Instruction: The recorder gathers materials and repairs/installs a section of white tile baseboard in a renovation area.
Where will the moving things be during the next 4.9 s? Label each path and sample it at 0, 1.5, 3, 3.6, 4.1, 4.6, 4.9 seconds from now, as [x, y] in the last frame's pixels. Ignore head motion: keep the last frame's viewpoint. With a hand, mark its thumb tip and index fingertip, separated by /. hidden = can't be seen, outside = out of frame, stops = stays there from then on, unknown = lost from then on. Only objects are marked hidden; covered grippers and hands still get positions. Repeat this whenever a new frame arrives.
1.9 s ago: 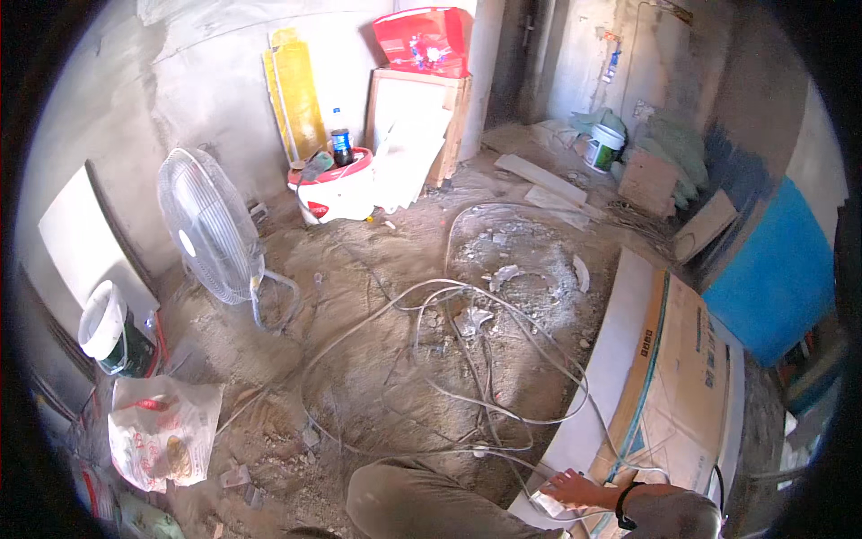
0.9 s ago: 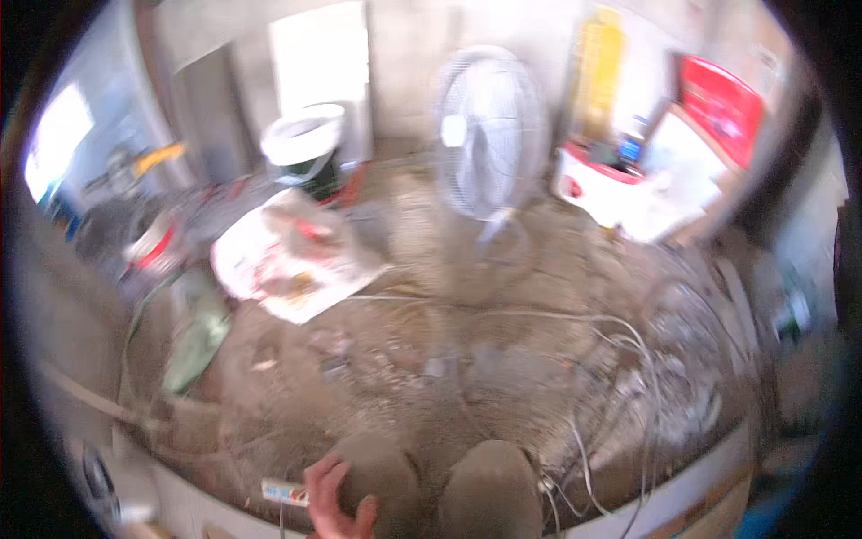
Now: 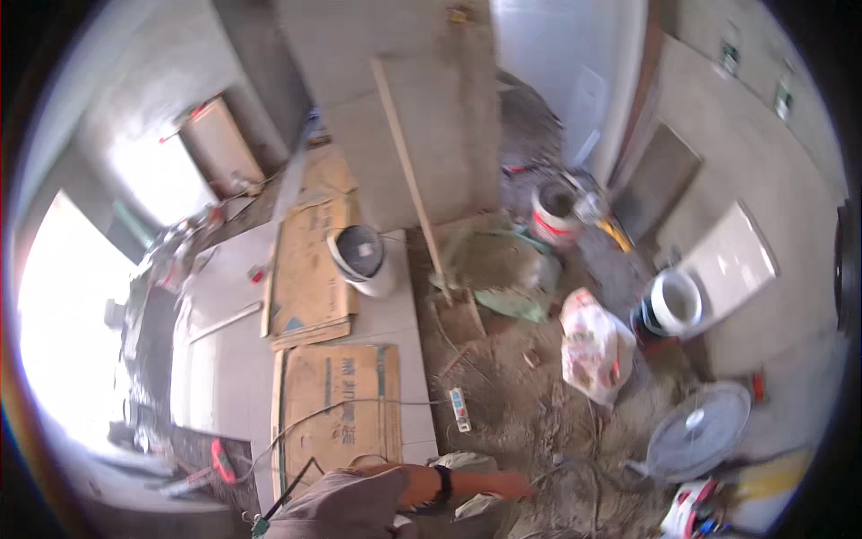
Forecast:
stack of small white tile pieces: hidden [487, 484] [199, 186] [176, 234] [189, 248] hidden hidden
left hand: [523, 493]/[522, 487] outside [195, 186]/[198, 196] [176, 228]/[173, 240] [186, 246]/[185, 257] [178, 217]/[177, 223] [172, 191]/[174, 191]
right hand: [559, 536]/[570, 528] [477, 480]/[504, 469] [196, 192]/[207, 176] [191, 172]/[195, 173] [194, 177]/[194, 180] [206, 208]/[206, 207] [209, 208]/[211, 208]

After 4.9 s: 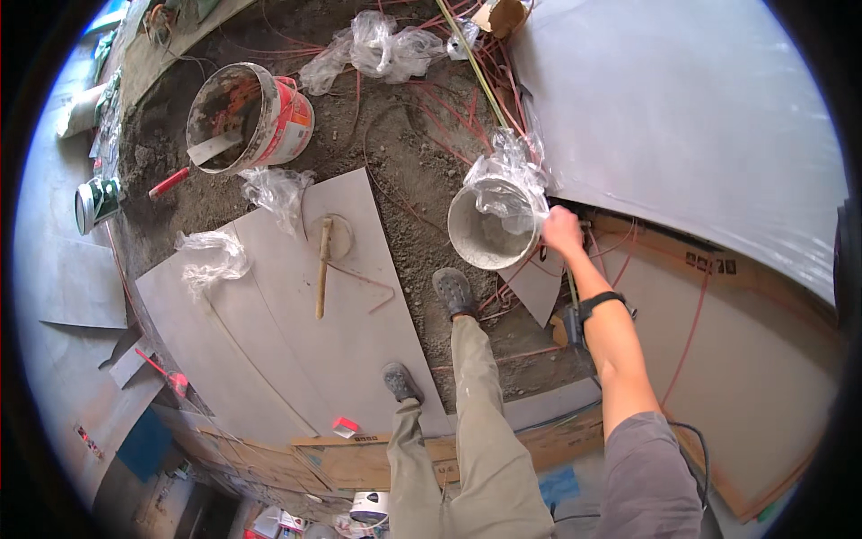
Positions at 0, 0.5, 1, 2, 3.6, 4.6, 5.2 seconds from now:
stack of small white tile pieces: hidden hidden hidden [449, 531] outside outside outside
white bucket with red label: [493, 224] [493, 224] [480, 247] [306, 450] [256, 504] outside outside
crumpled clear plastic wrap: [512, 179] [544, 178] [544, 178] hidden hidden hidden hidden
left hand: outside outside outside [439, 537]/[457, 527] outside outside outside
right hand: [556, 219]/[556, 221] [572, 242]/[585, 254] [512, 271]/[516, 262] [302, 487]/[302, 468] [252, 515]/[251, 513] outside outside

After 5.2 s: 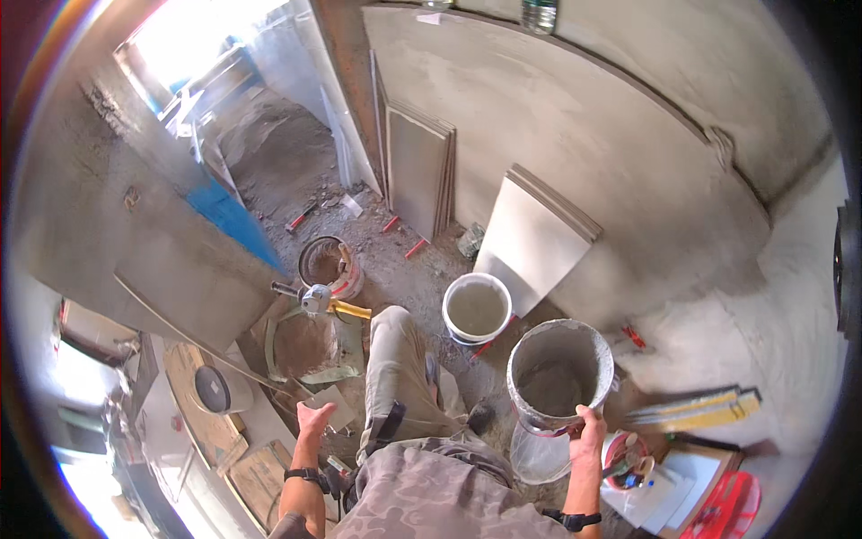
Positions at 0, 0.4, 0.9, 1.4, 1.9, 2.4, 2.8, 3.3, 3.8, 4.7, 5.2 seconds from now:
stack of small white tile pieces: [333, 408] [332, 338] [314, 292] [297, 255] [254, 186] [226, 145] [214, 124] [195, 88] [202, 82] [208, 97] [213, 116]
white bucket with red label: [559, 376] [481, 260] [346, 129] [278, 101] [262, 79] [265, 75] [269, 66] [240, 49] [229, 46] [219, 66] [200, 104]
left hand: [333, 404]/[314, 402] [335, 331]/[319, 335] [313, 287]/[301, 304] [294, 250]/[286, 269] [253, 180]/[243, 196] [226, 142]/[219, 152] [214, 121]/[208, 129] [196, 86]/[191, 92] [203, 79]/[199, 85] [208, 96]/[204, 101] [213, 115]/[210, 121]
right hand: [581, 407]/[585, 411] [529, 300]/[535, 301] [411, 149]/[417, 150] [319, 105]/[324, 106] [288, 85]/[290, 87] [292, 76]/[296, 78] [290, 69]/[293, 72] [254, 54]/[259, 55] [243, 49]/[246, 50] [230, 66]/[232, 67] [209, 106]/[209, 106]

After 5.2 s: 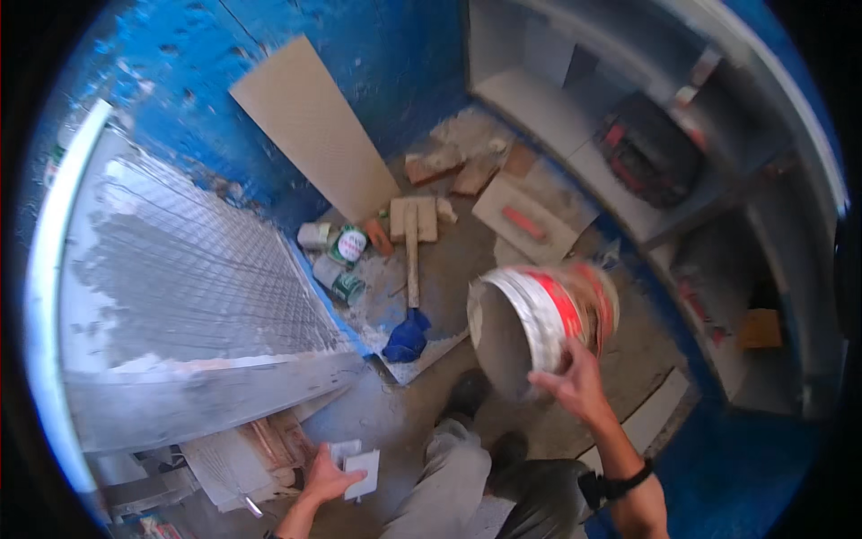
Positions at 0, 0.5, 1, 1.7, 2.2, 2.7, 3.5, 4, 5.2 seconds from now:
stack of small white tile pieces: [356, 470] [398, 392] [412, 379] [422, 360] [423, 336] [455, 234] [453, 230] [448, 231] [468, 220]
white bucket with red label: [541, 323] [475, 261] [462, 253] [460, 249] [473, 262] stops
left hand: [364, 469]/[338, 447] [405, 391]/[380, 382] [416, 379]/[394, 371] [428, 361]/[408, 346] [426, 332]/[410, 314] [457, 218]/[438, 216] [465, 244]/[449, 204] [466, 243]/[454, 210] [486, 236]/[446, 194]
right hand: [535, 378]/[556, 359] [499, 323]/[495, 317] [488, 311]/[484, 304] [483, 313]/[482, 309] [538, 349]/[539, 345] [547, 391]/[549, 387] [543, 409]/[545, 406] [543, 406]/[545, 400] [532, 371]/[534, 362]

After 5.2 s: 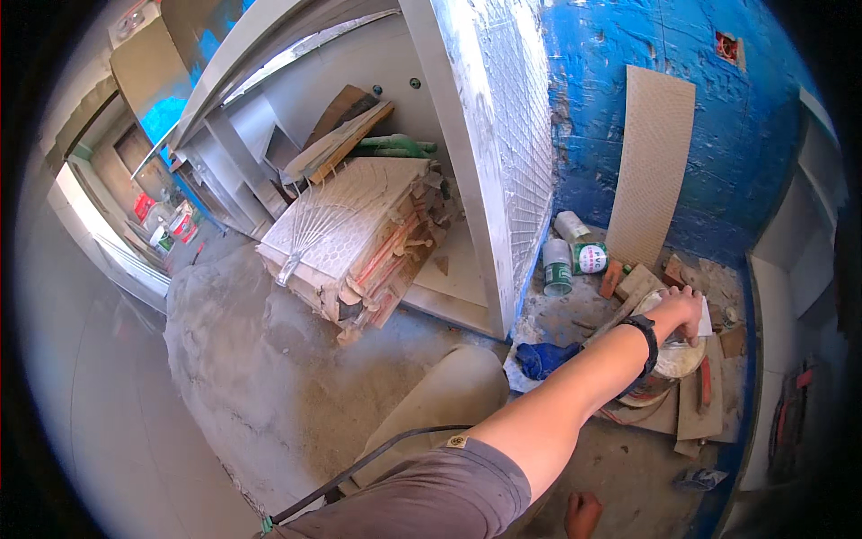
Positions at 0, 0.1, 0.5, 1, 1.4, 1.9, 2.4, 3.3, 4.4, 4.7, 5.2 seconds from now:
stack of small white tile pieces: [699, 317] [702, 319] [702, 317] [692, 310] [683, 304] [683, 297] [681, 289] [693, 323] stops
left hand: [691, 348]/[693, 293] [692, 349]/[695, 294] [691, 347]/[694, 290] [690, 345]/[698, 301] [675, 321]/[688, 295] [674, 306]/[686, 292] [673, 307]/[683, 284] [606, 530]/[633, 513] outside/[548, 535] outside/[559, 528] outside/[560, 527]
right hand: [573, 494]/[580, 492] [574, 498]/[580, 495] [576, 502]/[581, 500] [568, 515]/[575, 513] [536, 528]/[539, 529] outside outside outside outside outside outside

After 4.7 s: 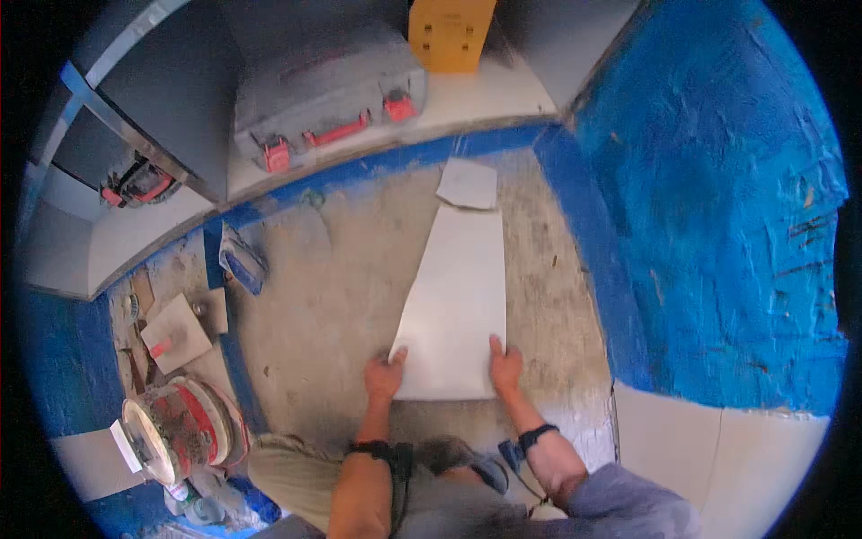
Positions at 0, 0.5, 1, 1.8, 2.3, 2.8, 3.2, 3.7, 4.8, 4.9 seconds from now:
long tapered white tile: [455, 299] [456, 316] [435, 330] [447, 327] [414, 325] [417, 328] [404, 327] [386, 342] [359, 363] [342, 367]
red-handled rectangular float: [174, 334] [174, 334] [174, 334] [174, 334] [174, 334] [174, 334] [189, 320] [394, 299] [410, 311] [411, 306]
left hand: [404, 351]/[390, 358] [396, 351]/[386, 362] [360, 360]/[354, 377] [390, 377]/[377, 380] [343, 363]/[343, 359] [374, 360]/[374, 362] [363, 359]/[362, 366] [350, 361]/[346, 368] [331, 359]/[328, 362] [318, 367]/[317, 370]
right hand: [494, 338]/[499, 346] [490, 351]/[492, 358] [491, 299]/[503, 305] [496, 329]/[512, 318] [455, 333]/[458, 338] [183, 345]/[174, 334] [185, 313]/[181, 297] [401, 332]/[406, 314] [410, 342]/[421, 328] [416, 328]/[425, 313]

